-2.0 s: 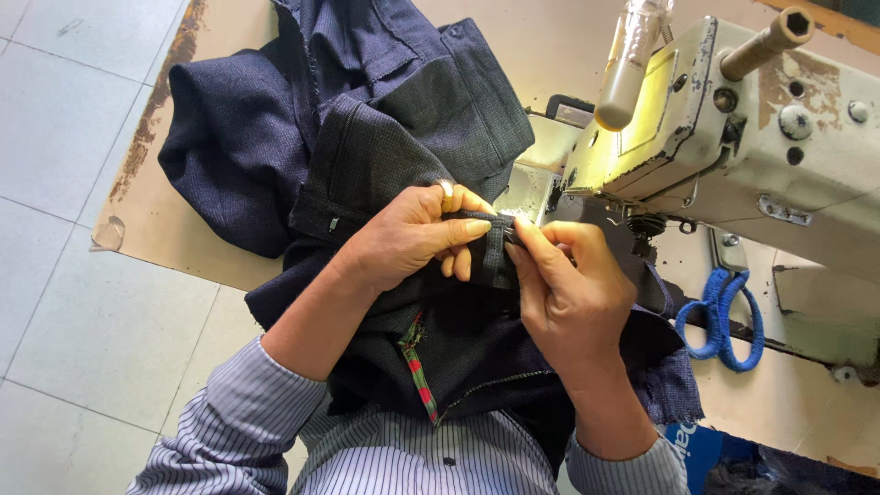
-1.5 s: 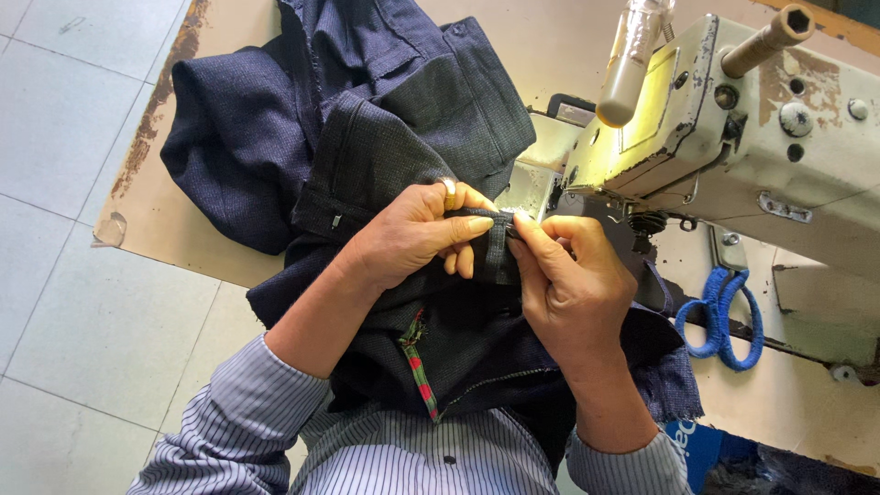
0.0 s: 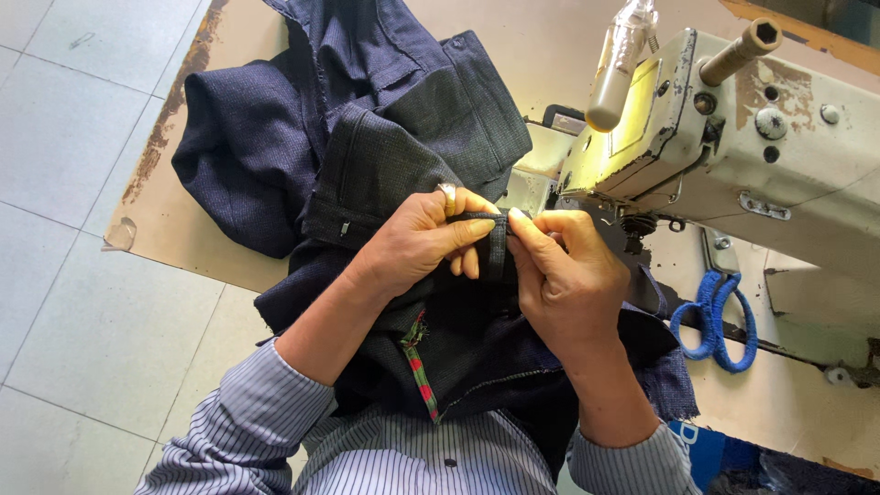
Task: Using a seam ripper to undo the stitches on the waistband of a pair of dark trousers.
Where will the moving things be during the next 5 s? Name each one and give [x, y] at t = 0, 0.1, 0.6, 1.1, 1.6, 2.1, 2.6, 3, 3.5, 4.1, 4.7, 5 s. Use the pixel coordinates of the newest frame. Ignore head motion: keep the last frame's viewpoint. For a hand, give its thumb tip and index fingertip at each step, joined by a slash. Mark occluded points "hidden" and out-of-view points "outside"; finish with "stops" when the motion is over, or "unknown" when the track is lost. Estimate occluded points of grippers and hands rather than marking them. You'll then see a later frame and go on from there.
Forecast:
dark navy trousers: [399, 190] [398, 188] [394, 186] [387, 196] stops
black thread snips: hidden hidden hidden [550, 235] [545, 249] [556, 250] [546, 305] [536, 283] [534, 284] [528, 285] [545, 269] [540, 243]
left hand: [490, 224]/[501, 218] [491, 223]/[502, 218] [480, 219]/[492, 211] [504, 240]/[471, 222] [489, 227]/[481, 233] [494, 229]/[492, 238] [498, 241]/[496, 242] [502, 246]/[498, 247] [506, 245]/[501, 244] [503, 248]/[499, 252] [499, 244]/[499, 242] [495, 246]/[479, 232]
right hand: [514, 231]/[511, 217] [514, 229]/[509, 215] [524, 230]/[530, 213] [515, 237]/[513, 229] [502, 240]/[506, 230] [513, 241]/[516, 231] [547, 268]/[516, 268] [542, 252]/[506, 277] [539, 250]/[517, 290] [527, 253]/[514, 284] [545, 242]/[517, 246] [508, 251]/[511, 242]

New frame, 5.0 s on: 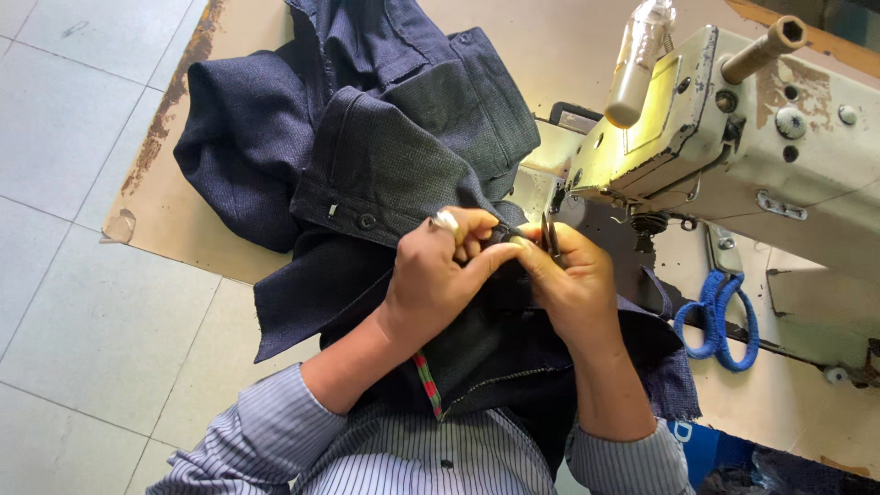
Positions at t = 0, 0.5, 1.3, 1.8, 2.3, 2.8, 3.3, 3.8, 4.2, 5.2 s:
black thread snips: [550, 238] [530, 272] [581, 273] [537, 281] [532, 287] [544, 242] [541, 245] [539, 263] [538, 280] [530, 280]
left hand: [507, 239]/[491, 225] [489, 233]/[485, 238] [506, 238]/[506, 245] [509, 241]/[506, 257] [499, 242]/[496, 263] [499, 230]/[495, 248] [506, 231]/[491, 242] [505, 234]/[503, 245] [515, 241]/[503, 251] [519, 246]/[501, 263]
right hand: [517, 245]/[520, 236] [499, 254]/[498, 247] [589, 255]/[551, 244] [546, 247]/[507, 274] [528, 243]/[510, 270] [516, 242]/[518, 221] [506, 243]/[504, 245] [571, 241]/[548, 232] [547, 247]/[512, 270] [532, 247]/[506, 272]

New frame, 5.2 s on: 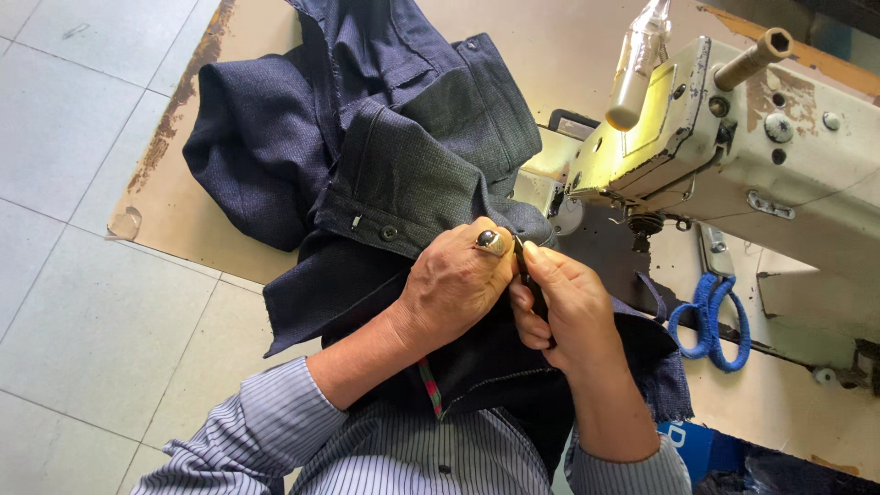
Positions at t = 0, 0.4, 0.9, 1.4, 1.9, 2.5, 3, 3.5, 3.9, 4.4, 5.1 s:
black thread snips: [529, 279] [530, 278] [534, 273] [535, 278] [533, 279] [533, 280] [545, 241] [543, 267] [551, 240] [540, 288] [541, 294]
left hand: [519, 246]/[501, 262] [514, 239]/[503, 257] [516, 239]/[500, 258] [526, 247]/[503, 257] [527, 252]/[500, 263] [514, 250]/[499, 265] [497, 234]/[490, 249] [501, 238]/[480, 253] [497, 222]/[492, 242] [512, 228]/[506, 246] [518, 247]/[506, 263]
right hand: [531, 248]/[506, 272] [529, 241]/[506, 267] [533, 240]/[511, 273] [532, 242]/[518, 274] [530, 242]/[519, 278] [527, 243]/[514, 276] [517, 243]/[519, 229] [505, 257]/[507, 253] [522, 234]/[515, 230] [552, 249]/[511, 269] [533, 248]/[519, 280]

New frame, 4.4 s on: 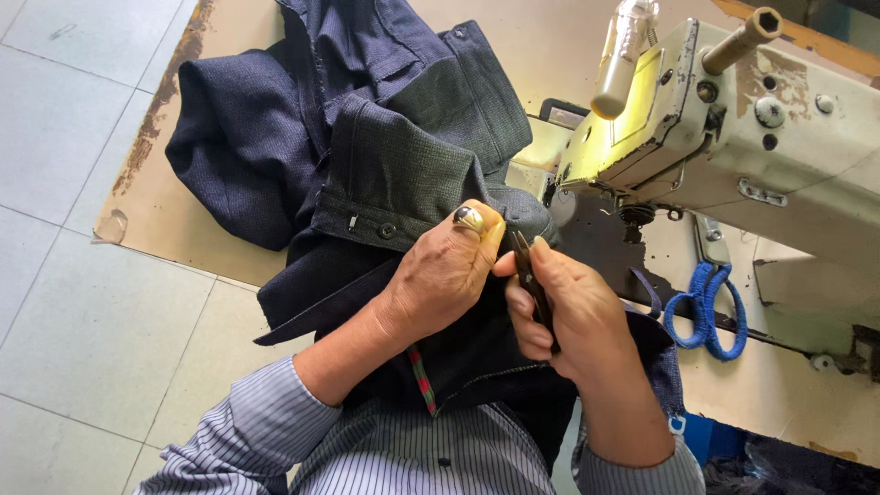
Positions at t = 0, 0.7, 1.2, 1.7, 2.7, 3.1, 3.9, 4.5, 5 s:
black thread snips: [532, 282] [533, 288] [531, 274] [530, 279] [526, 271] [524, 276] [541, 244] [549, 243] [567, 243]
left hand: [501, 221]/[497, 240] [508, 241]/[497, 257] [507, 236]/[495, 252] [501, 239]/[496, 252] [506, 234]/[493, 253] [502, 239]/[492, 258] [497, 231]/[486, 240] [489, 225]/[487, 241] [501, 234]/[507, 238]
right hand: [543, 241]/[502, 263] [525, 241]/[512, 274] [527, 231]/[508, 269] [523, 234]/[509, 267] [527, 233]/[503, 266] [517, 234]/[503, 270] [507, 246]/[505, 243] [515, 237]/[510, 234] [560, 238]/[548, 222]

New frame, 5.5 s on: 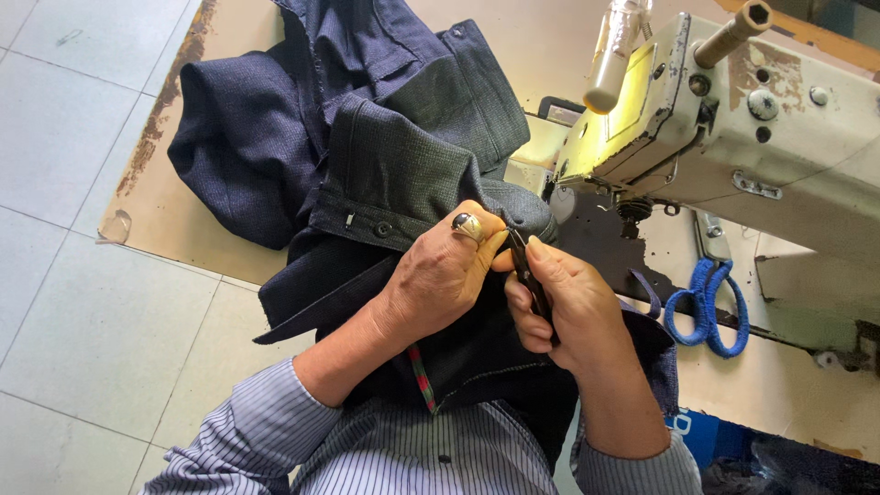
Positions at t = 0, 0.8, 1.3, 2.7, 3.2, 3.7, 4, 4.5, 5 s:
black thread snips: [531, 279] [532, 275] [529, 275] [530, 280] [527, 281] [526, 274] [541, 231] [535, 249] [548, 231]
left hand: [501, 231]/[501, 240] [501, 235]/[496, 261] [498, 223]/[496, 241] [489, 238]/[495, 250] [487, 244]/[490, 257] [481, 223]/[485, 239] [478, 221]/[484, 228] [485, 229]/[476, 239] [494, 226]/[493, 241]
right hand: [537, 242]/[499, 264] [532, 239]/[512, 272] [529, 242]/[501, 272] [530, 244]/[507, 275] [522, 244]/[502, 272] [520, 230]/[499, 259] [508, 231]/[511, 210] [500, 244]/[503, 242] [517, 227]/[516, 235]

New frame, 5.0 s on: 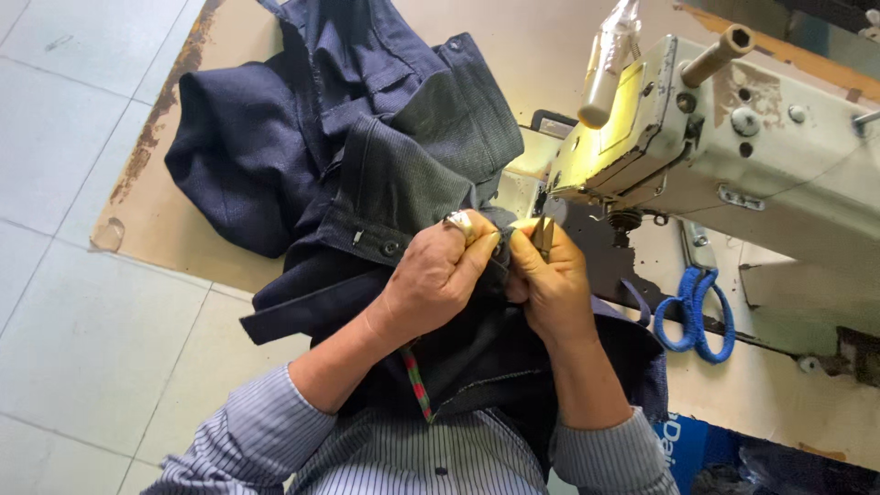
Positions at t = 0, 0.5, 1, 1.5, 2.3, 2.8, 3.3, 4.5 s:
black thread snips: [543, 238] [536, 298] [527, 281] [523, 281] [523, 280] [520, 280] [534, 243] [566, 279]
right hand: [513, 234]/[512, 242] [548, 252]/[504, 265] [529, 243]/[495, 268] [519, 241]/[498, 272] [522, 242]/[496, 276] [520, 237]/[497, 271] [503, 242]/[505, 243] [572, 248]/[539, 241]

